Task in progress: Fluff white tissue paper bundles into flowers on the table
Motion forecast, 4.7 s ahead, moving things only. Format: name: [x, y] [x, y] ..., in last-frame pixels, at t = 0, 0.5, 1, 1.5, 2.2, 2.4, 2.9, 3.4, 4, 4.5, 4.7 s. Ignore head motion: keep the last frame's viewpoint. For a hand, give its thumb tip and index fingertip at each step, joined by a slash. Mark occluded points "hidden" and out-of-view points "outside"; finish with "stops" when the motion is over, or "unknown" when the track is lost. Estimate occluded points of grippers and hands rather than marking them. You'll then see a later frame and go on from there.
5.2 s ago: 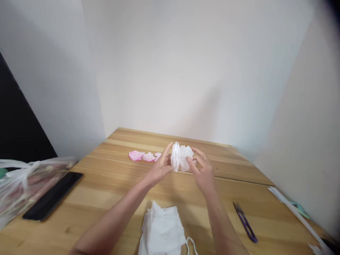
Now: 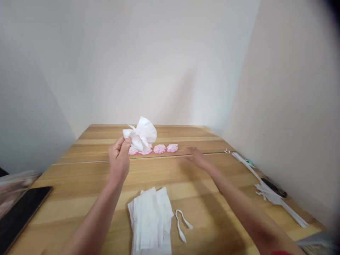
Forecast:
white tissue paper flower: [141, 135] [146, 139] [138, 135] [131, 136] [149, 141] [153, 144] [153, 135] [158, 140] [157, 144] [151, 139] [149, 139]
short white string: [227, 151] [212, 170] [194, 191] [175, 215] [185, 221] stops
left hand: [128, 138]/[133, 144] [132, 142]/[136, 146] [123, 139]/[126, 149] [113, 141]/[120, 148] [136, 141]/[137, 152] [138, 141]/[141, 152] [145, 144]/[153, 138] [151, 146]/[158, 145] [151, 147]/[155, 149] [141, 142]/[140, 151] [139, 142]/[139, 150]

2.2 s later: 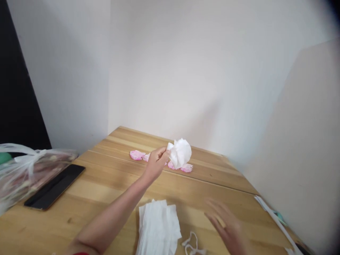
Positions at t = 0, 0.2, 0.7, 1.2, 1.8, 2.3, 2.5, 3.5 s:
loose white tissue sheet: hidden hidden hidden hidden [231, 212] [231, 212] [231, 212] [192, 209]
left hand: [170, 150]/[167, 159] [171, 151]/[170, 160] [175, 155]/[181, 152] [178, 158]/[183, 160] [177, 159]/[179, 162] [171, 152]/[168, 160] [170, 151]/[168, 158] [168, 150]/[166, 157]
right hand: [207, 215]/[202, 203] [209, 176]/[203, 170] [195, 158]/[194, 152] [190, 162]/[188, 157] [186, 162]/[183, 162] [212, 174]/[208, 167] [231, 192]/[224, 184] [193, 221]/[190, 216]

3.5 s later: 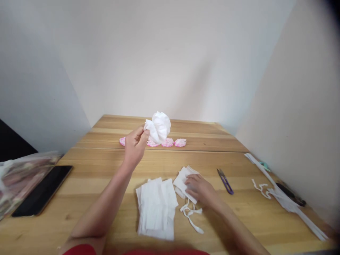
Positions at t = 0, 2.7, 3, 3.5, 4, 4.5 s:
white tissue paper flower: [158, 127] [152, 123] [151, 123] [150, 122] stops
left hand: [148, 131]/[148, 139] [141, 126]/[141, 136] [140, 126]/[140, 136] [140, 126]/[141, 135] [139, 126]/[139, 135] [138, 126]/[138, 136]

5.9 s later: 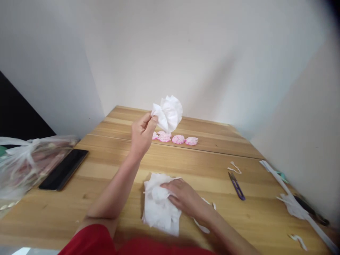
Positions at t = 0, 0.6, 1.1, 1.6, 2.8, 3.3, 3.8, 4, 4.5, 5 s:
white tissue paper flower: [168, 114] [168, 115] [169, 114] [169, 115] [167, 114] [164, 112] [166, 113] [167, 113] [169, 116] [182, 127]
loose white tissue sheet: [161, 193] [158, 194] [157, 200] [164, 197] [164, 193] stops
short white string: [234, 168] [234, 168] [234, 168] [234, 168] [222, 172] [194, 194] [194, 194] [194, 194] hidden hidden
short white string: [299, 241] [299, 241] [299, 241] [299, 241] hidden hidden [256, 212] [222, 200] hidden hidden
left hand: [156, 118]/[157, 126] [157, 117]/[156, 127] [157, 118]/[158, 126] [158, 118]/[157, 128] [156, 117]/[155, 128] [153, 116]/[154, 126] [153, 116]/[153, 126] [156, 117]/[154, 127] [158, 118]/[157, 128] [172, 126]/[169, 135]
right hand: [171, 197]/[162, 188] [165, 212]/[157, 193] [172, 205]/[157, 197] [172, 218]/[153, 204] [221, 175]/[221, 177] unknown

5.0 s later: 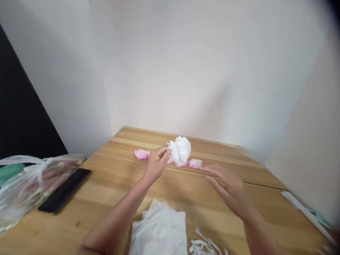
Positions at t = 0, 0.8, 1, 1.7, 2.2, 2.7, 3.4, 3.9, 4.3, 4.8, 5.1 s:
white tissue paper flower: [180, 151] [180, 145] [185, 144] [181, 148] [187, 150] [186, 152] [186, 154] [177, 146] [179, 148] [184, 151] [187, 152]
left hand: [171, 151]/[169, 159] [169, 141]/[174, 146] [172, 139]/[176, 146] [167, 141]/[165, 154] [175, 154]/[185, 156] [178, 155]/[183, 147] [181, 159]/[186, 150] [175, 145]/[173, 138] [176, 150]/[175, 139] [177, 154]/[182, 146] [178, 156]/[184, 148]
right hand: [208, 178]/[200, 171] [199, 151]/[197, 155] [201, 151]/[197, 154] [195, 156]/[192, 152] [194, 156]/[190, 153] [196, 155]/[192, 159] [194, 154]/[194, 161] [207, 154]/[203, 151] [201, 154]/[197, 152] [191, 155]/[189, 154] [194, 153]/[191, 154]

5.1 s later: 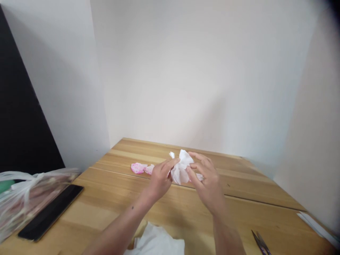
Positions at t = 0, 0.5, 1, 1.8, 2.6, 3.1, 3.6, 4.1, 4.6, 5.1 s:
white tissue paper flower: [182, 166] [172, 160] [175, 162] [173, 161] [174, 162] [175, 161] [175, 164] [179, 165] [179, 167] [172, 161]
left hand: [173, 170]/[179, 161] [172, 159]/[173, 156] [174, 162]/[170, 151] [170, 161]/[168, 151] [168, 164]/[170, 152] [165, 164]/[171, 151] [168, 165]/[171, 150] [169, 167]/[175, 154] [172, 165]/[173, 153] [170, 155]/[172, 152]
right hand: [189, 167]/[186, 169] [198, 169]/[193, 166] [192, 168]/[188, 164] [201, 168]/[198, 163] [186, 169]/[183, 170] [181, 171]/[180, 173] [181, 168]/[180, 171] [183, 167]/[181, 171] [188, 165]/[186, 170] [195, 164]/[192, 163]

